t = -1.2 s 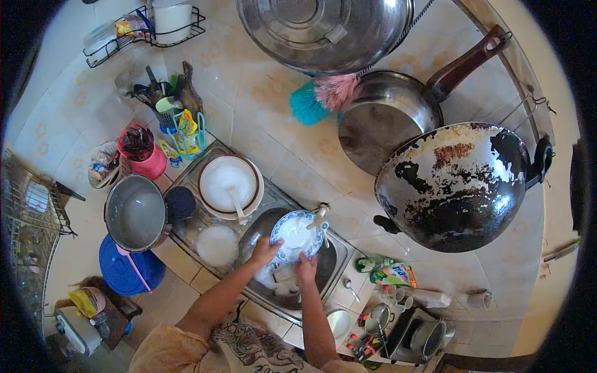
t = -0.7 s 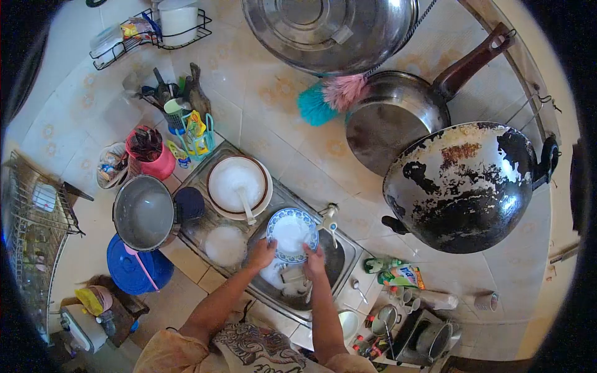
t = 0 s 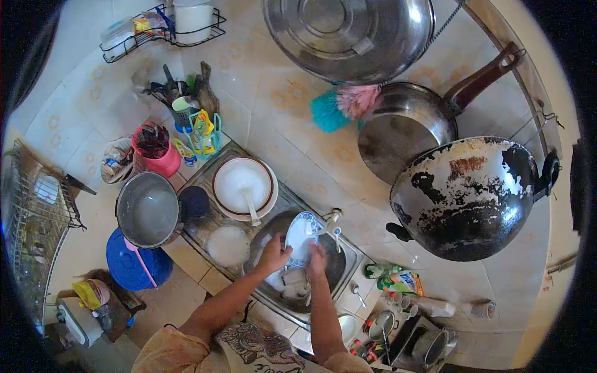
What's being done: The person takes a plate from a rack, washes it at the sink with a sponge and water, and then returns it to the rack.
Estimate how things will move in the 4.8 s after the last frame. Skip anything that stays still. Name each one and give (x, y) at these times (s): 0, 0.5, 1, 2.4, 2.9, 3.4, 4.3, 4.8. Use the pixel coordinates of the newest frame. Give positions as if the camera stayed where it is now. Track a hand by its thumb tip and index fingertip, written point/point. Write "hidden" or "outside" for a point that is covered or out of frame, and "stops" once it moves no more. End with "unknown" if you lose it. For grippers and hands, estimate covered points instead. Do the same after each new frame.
white plate with blue patterned rim: (301, 239) (290, 236) (287, 239) (309, 240) (310, 243) (301, 233) (315, 239) (305, 250)
left hand: (290, 248)/(284, 237) (281, 250)/(272, 238) (278, 251)/(269, 239) (292, 248)/(289, 247) (292, 250)/(286, 246) (294, 251)/(286, 254) (297, 239)/(291, 237) (292, 250)/(288, 249)
right hand: (312, 243)/(311, 239) (305, 208)/(294, 215) (296, 203)/(284, 210) (318, 251)/(319, 245) (322, 255)/(323, 248) (309, 242)/(305, 238) (320, 251)/(322, 245) (318, 260)/(317, 255)

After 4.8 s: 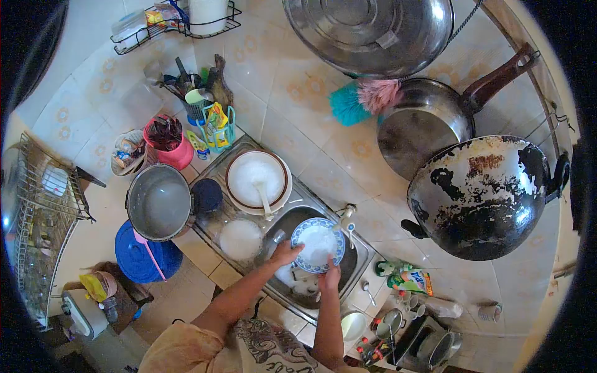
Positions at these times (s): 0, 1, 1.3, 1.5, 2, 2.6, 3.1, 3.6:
white plate with blue patterned rim: (317, 245) (313, 247) (316, 246) (310, 243) (304, 230) (321, 279) (332, 292) (292, 276)
left hand: (304, 245)/(300, 244) (302, 251)/(297, 249) (303, 251)/(302, 247) (296, 245)/(294, 237) (283, 233)/(284, 220) (297, 272)/(314, 263) (279, 264)/(282, 248) (163, 335)/(159, 330)
right hand: (330, 256)/(329, 250) (324, 258)/(327, 253) (326, 255)/(329, 248) (317, 255)/(318, 251) (316, 273)/(327, 261) (330, 285)/(337, 271) (341, 305)/(348, 295) (303, 300)/(324, 284)

